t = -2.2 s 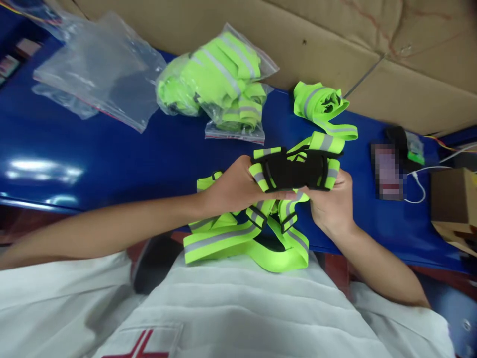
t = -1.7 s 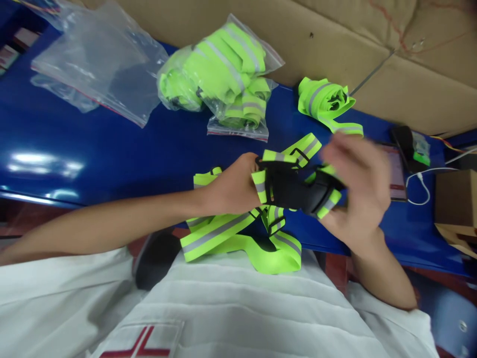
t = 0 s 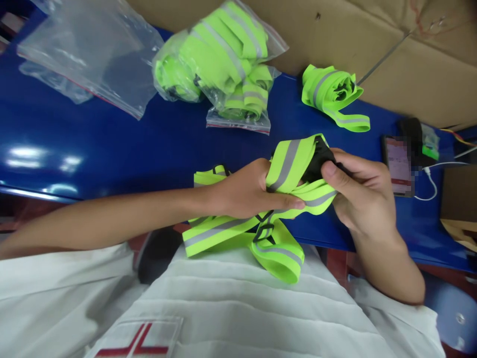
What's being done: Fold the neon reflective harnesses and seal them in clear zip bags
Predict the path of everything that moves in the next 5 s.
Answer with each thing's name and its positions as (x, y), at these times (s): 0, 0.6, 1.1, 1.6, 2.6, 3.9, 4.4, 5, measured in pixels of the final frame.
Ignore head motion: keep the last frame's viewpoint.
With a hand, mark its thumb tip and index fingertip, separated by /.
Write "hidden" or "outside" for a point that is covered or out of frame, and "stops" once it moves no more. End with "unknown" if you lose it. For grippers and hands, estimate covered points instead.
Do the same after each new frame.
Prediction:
left hand: (309, 208)/(299, 198) (303, 207)/(308, 186) (310, 224)/(315, 192) (309, 210)/(310, 202) (315, 245)/(323, 210) (313, 212)/(306, 190) (321, 215)/(320, 196) (308, 217)/(314, 204)
right hand: (319, 169)/(310, 161) (318, 160)/(306, 159) (321, 194)/(314, 183) (315, 195)/(311, 182) unknown

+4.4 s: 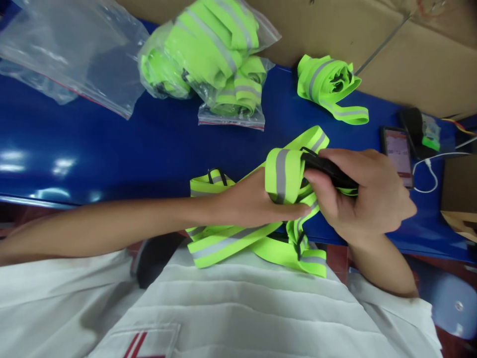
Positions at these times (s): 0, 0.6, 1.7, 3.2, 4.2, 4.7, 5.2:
neon reflective harness: (283, 191) (285, 192) (278, 191) (284, 189) (276, 192) (276, 187) (308, 187)
left hand: (318, 213)/(318, 192) (305, 214)/(311, 201) (290, 205)/(279, 203) (295, 222)/(296, 217) (291, 215)/(294, 214) (292, 211)/(289, 211) (291, 221)/(273, 216)
right hand: (297, 177)/(298, 163) (319, 156)/(322, 153) (278, 196)/(272, 171) (314, 161)/(309, 142) (286, 211)/(273, 168) (275, 197)/(277, 168) unknown

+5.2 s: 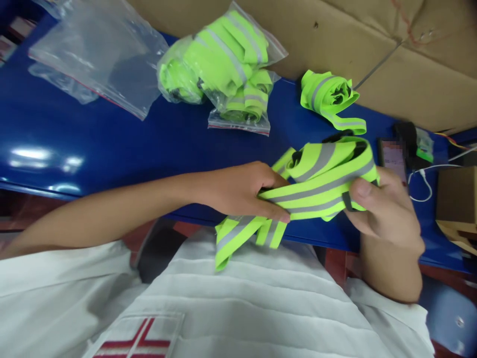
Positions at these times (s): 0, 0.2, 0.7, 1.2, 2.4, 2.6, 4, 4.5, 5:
neon reflective harness: (309, 189) (305, 188) (289, 191) (285, 189) (333, 165) (327, 160) (309, 168) (307, 169) (320, 162)
left hand: (293, 220)/(275, 216) (292, 226)/(286, 228) (292, 216)/(295, 224) (300, 217)/(284, 214) (308, 209)/(308, 181) (299, 200)/(317, 150) (300, 212)/(281, 195) (297, 174)/(287, 161) (297, 192)/(290, 159)

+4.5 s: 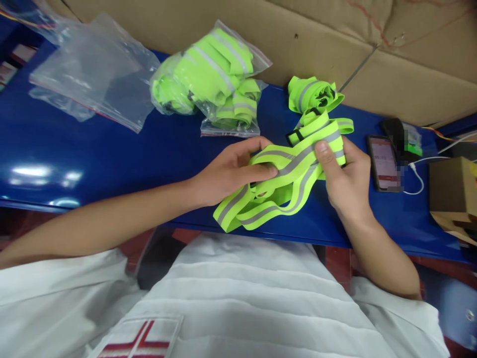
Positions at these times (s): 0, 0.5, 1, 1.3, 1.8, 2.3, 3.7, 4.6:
neon reflective harness: (294, 169) (307, 162) (297, 178) (292, 178) (290, 178) (289, 183) (279, 182) (280, 186)
left hand: (284, 174)/(275, 163) (286, 192)/(279, 161) (300, 207)/(302, 176) (299, 204)/(295, 196) (306, 215)/(295, 209) (290, 219)/(281, 216) (283, 210)/(279, 200) (285, 217)/(279, 206)
right hand: (318, 145)/(312, 148) (332, 136)/(323, 141) (301, 170)/(301, 166) (296, 165)/(296, 162) (289, 168)/(293, 159) (294, 179)/(299, 174) (299, 166)/(290, 148) (271, 199)/(281, 158)

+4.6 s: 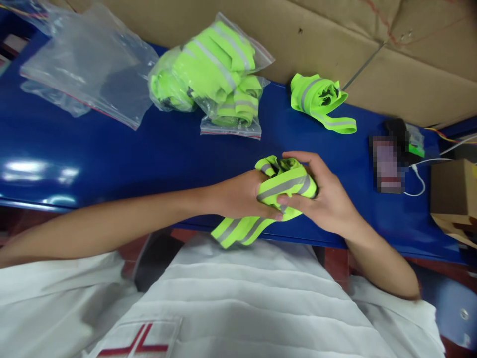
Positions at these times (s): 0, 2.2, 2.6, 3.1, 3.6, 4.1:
neon reflective harness: (282, 187) (288, 187) (283, 180) (293, 173) (285, 179) (292, 176)
right hand: (273, 201)/(283, 158) (288, 246)/(306, 156) (267, 215)/(285, 144) (288, 183)/(292, 153) (277, 204)/(280, 164) (279, 198)/(278, 168)

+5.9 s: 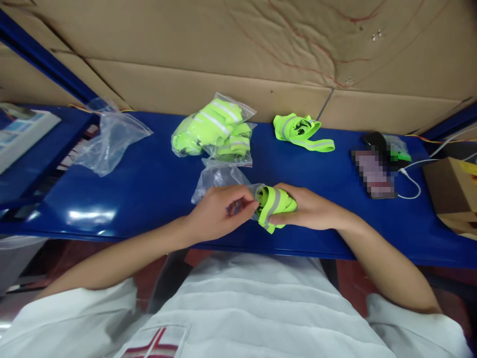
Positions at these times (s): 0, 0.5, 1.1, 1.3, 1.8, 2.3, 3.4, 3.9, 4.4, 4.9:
neon reflective harness: (274, 207) (280, 194) (292, 169) (283, 185) (279, 191) (279, 195) (275, 198) (273, 199) (273, 205) (277, 204)
clear zip bag: (224, 187) (233, 183) (235, 179) (234, 181) (227, 187) (228, 192) (227, 195) (229, 194) (225, 196) (225, 196)
left hand: (258, 205)/(250, 208) (255, 216)/(262, 170) (267, 201)/(261, 158) (265, 194)/(263, 156) (270, 212)/(269, 169) (274, 217)/(274, 172) (273, 213)/(277, 162) (269, 220)/(267, 179) (269, 225)/(269, 191) (272, 222)/(271, 192)
right hand: (269, 222)/(268, 202) (274, 202)/(268, 188) (279, 181)/(295, 167) (273, 193)/(283, 175) (274, 191)/(278, 175) (271, 194)/(277, 177) (270, 190)/(267, 182) (271, 192)/(269, 191) (266, 203)/(264, 197) (270, 205)/(269, 194)

